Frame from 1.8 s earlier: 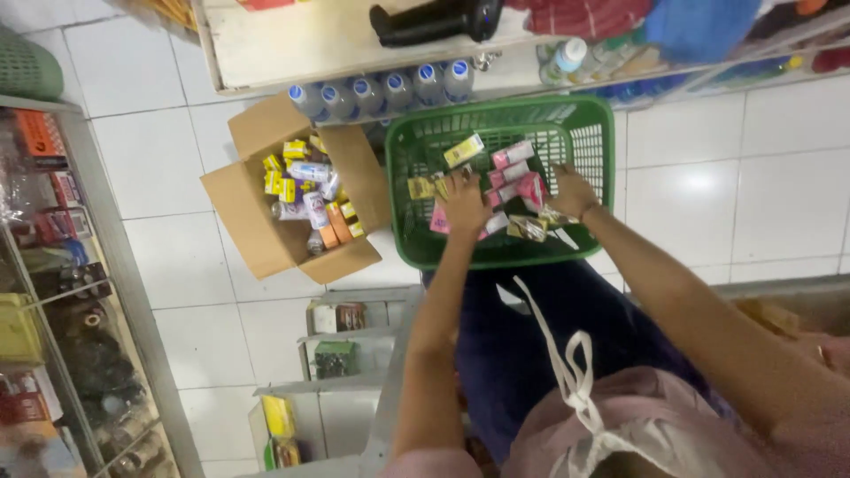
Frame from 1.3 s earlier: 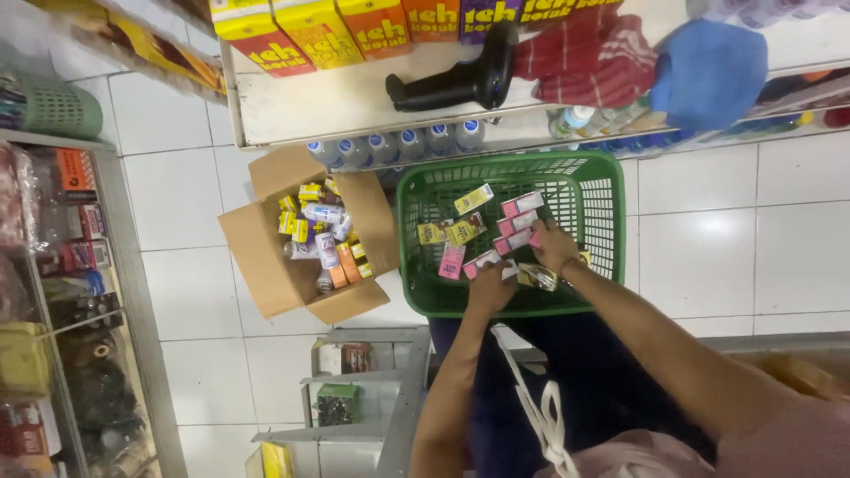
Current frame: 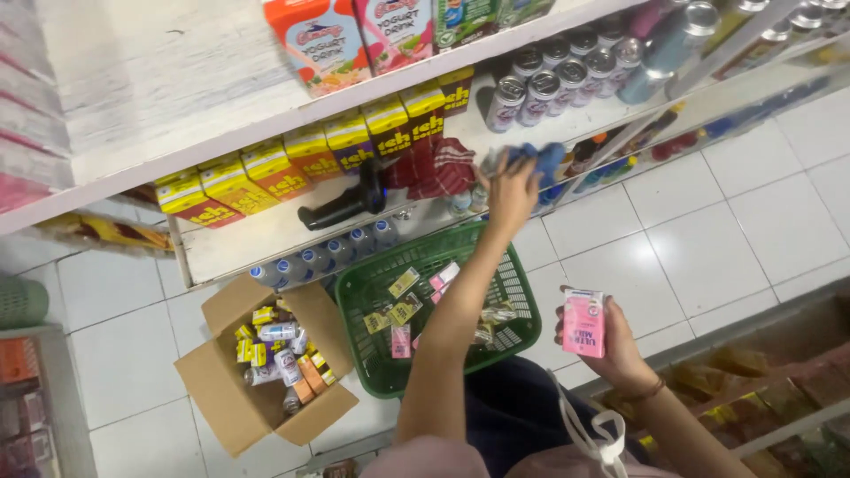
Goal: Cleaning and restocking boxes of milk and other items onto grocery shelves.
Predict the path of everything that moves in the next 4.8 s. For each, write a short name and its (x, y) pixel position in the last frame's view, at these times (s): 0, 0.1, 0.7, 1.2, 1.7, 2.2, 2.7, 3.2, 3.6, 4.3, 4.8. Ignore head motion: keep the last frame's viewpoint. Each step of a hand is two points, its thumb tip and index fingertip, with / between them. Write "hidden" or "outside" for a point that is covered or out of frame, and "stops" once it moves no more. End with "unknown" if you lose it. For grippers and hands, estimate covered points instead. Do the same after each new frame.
blue cloth: (531, 165) (563, 224) (408, 414) (321, 469) (298, 471) outside outside outside (232, 476) (246, 283) (219, 300)
red striped cloth: (432, 166) (432, 166) (432, 166) (432, 166) (432, 166) (432, 166) (432, 166) (432, 166) (432, 166) (432, 166) (431, 199)
pink milk carton: (583, 323) (576, 307) (410, 348) (309, 410) (302, 420) (267, 466) outside (277, 434) (354, 366) (433, 297) (465, 320)
left hand: (539, 179)/(535, 164) (562, 236)/(558, 207) (461, 435)/(435, 392) (375, 470)/(351, 422) (349, 445)/(319, 396) outside/(291, 464) (276, 467)/(249, 377) (336, 476)/(320, 424) (321, 428)/(300, 360) (288, 283)/(268, 259) (424, 232)/(418, 198)
right hand: (600, 296)/(560, 294) (600, 280)/(560, 279) (483, 273)/(422, 254) (410, 322)/(353, 297) (365, 355)/(351, 335) (354, 412)/(339, 365) (309, 405)/(315, 349) (382, 304)/(321, 299) (365, 327)/(340, 313) (505, 246)/(454, 245) (522, 283)/(489, 272)

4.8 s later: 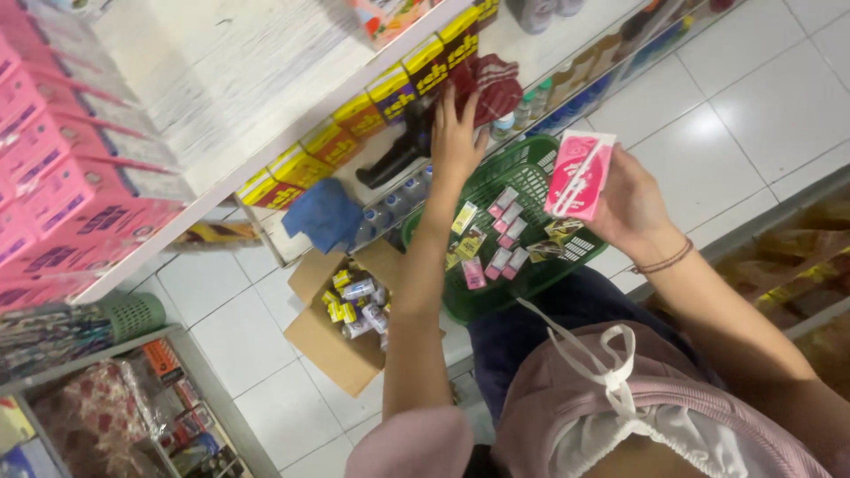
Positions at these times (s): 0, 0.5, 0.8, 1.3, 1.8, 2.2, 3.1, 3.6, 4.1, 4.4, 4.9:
red striped cloth: (486, 90) (624, 177) (606, 228) (546, 244) (510, 242) (558, 313) (555, 225) (536, 209) (456, 96) (479, 94) (479, 94)
black barcode scanner: (398, 151) (398, 151) (398, 151) (398, 151) (398, 151) (398, 151) (398, 151) (398, 151) (398, 151) (417, 130) (451, 134)
pink milk carton: (579, 175) (595, 175) (606, 175) (583, 183) (561, 237) (623, 200) (568, 216) (615, 140) (621, 175) (604, 174) (587, 200)
left hand: (482, 132)/(470, 93) (596, 215)/(588, 144) (614, 259)/(591, 214) (544, 276)/(527, 237) (493, 257)/(489, 202) (554, 300)/(524, 262) (555, 233)/(511, 192) (529, 221)/(507, 185) (456, 137)/(449, 97) (409, 156)/(389, 127) (434, 167)/(421, 158)
right hand: (618, 141)/(575, 140) (656, 162)/(606, 155) (634, 169)/(586, 153) (626, 148)/(577, 146) (560, 227)/(541, 191) (669, 221)/(607, 169) (592, 197)/(547, 190) (672, 113)/(619, 107) (635, 164)/(586, 126) (625, 159)/(569, 148) (609, 173)/(545, 175)

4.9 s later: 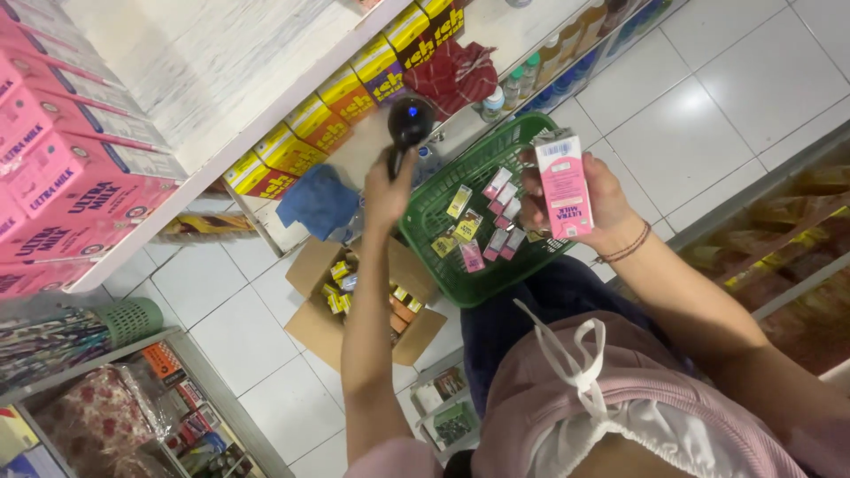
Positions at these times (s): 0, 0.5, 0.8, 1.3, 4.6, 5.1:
black barcode scanner: (406, 130) (453, 309) (397, 274) (380, 137) (380, 148) (380, 148)
pink milk carton: (564, 186) (516, 199) (498, 206) (522, 226) hidden hidden
left hand: (414, 160)/(402, 151) (466, 345)/(486, 330) (431, 280)/(422, 259) (402, 151)/(378, 120) (243, 169)/(92, 239) (221, 165)/(70, 223)
right hand: (584, 158)/(521, 163) (538, 189)/(497, 187) (513, 191)/(480, 180) (536, 254)/(514, 194) unknown

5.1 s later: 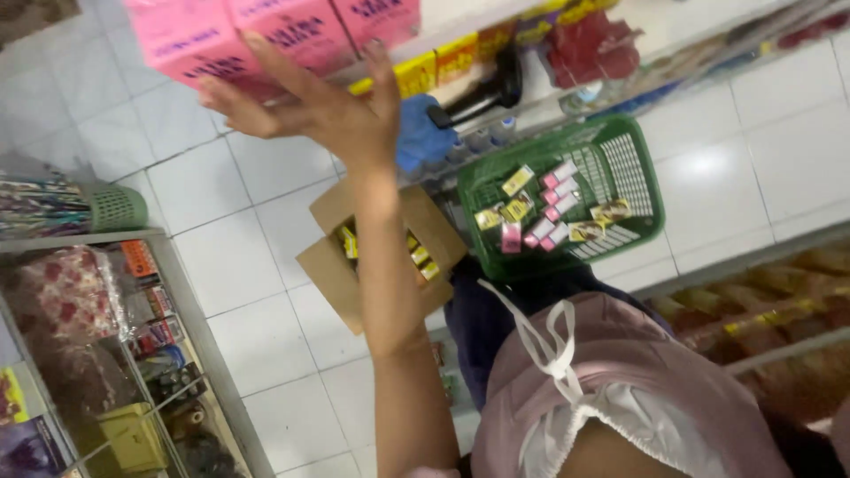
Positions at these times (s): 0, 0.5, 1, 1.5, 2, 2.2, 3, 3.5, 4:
black barcode scanner: (485, 93) (485, 93) (485, 93) (485, 93) (485, 93) (470, 97) (647, 301) (489, 164) (490, 123)
pink milk carton: (538, 231) (538, 231) (538, 231) (527, 211) (659, 175) (708, 158) (787, 169) (693, 195) (667, 205)
left hand: (377, 41)/(248, 40) (443, 180)/(401, 162) (517, 244)/(516, 227) (515, 236)/(512, 228) (572, 182)/(565, 143) (466, 118)/(459, 77) (648, 330)/(631, 309) (494, 190)/(473, 149) (527, 144)/(514, 108)

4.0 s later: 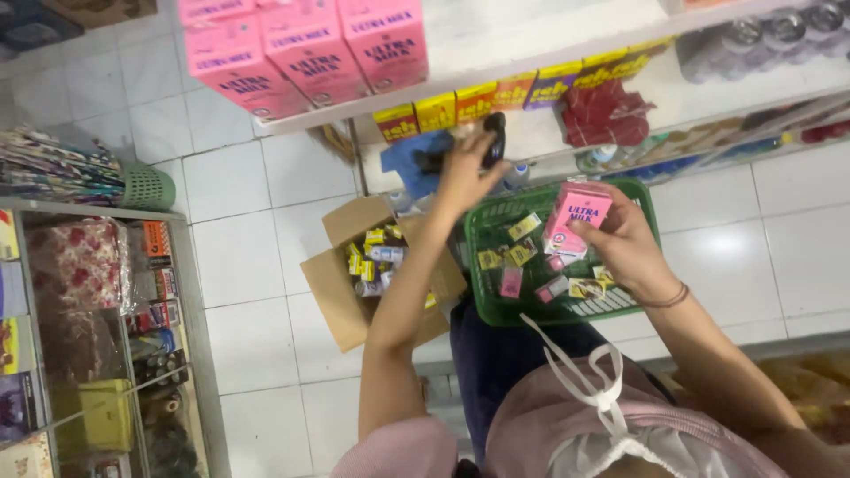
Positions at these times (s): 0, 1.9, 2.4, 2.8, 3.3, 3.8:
black barcode scanner: (471, 146) (422, 153) stops
left hand: (505, 172)/(497, 136) (335, 10)/outside (377, 158)/(335, 139) (494, 290)/(483, 281) (494, 292)/(467, 279) (503, 296)/(483, 272)

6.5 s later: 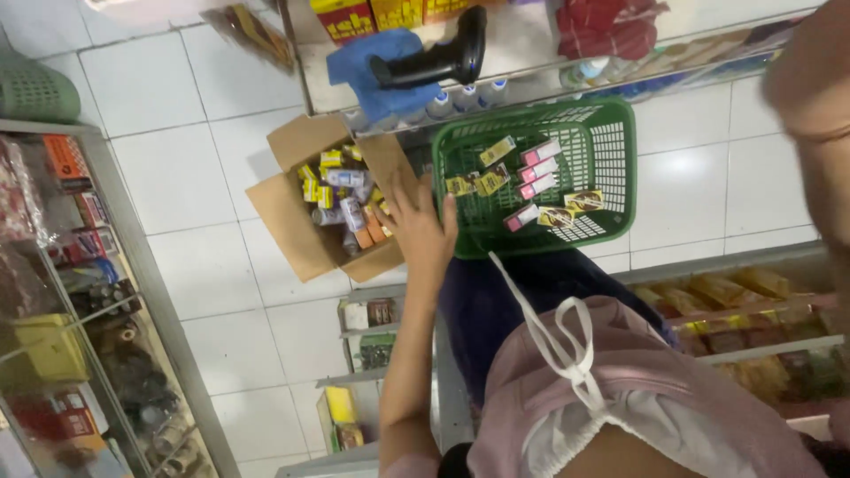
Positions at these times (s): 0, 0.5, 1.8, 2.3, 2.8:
black barcode scanner: (436, 60) (436, 60) (445, 71) (523, 158) (567, 263)
pink milk carton: (522, 216) (510, 229) (579, 182) (632, 155) (630, 158)
left hand: (450, 197)/(426, 177) (510, 228)/(498, 217) (445, 94)/(440, 50) (518, 189)/(492, 177) (545, 289)/(523, 260)
right hand: (680, 51)/(718, 36) (575, 192)/(567, 177) (572, 190)/(559, 160) (632, 157)/(620, 135) (630, 161)/(621, 139)

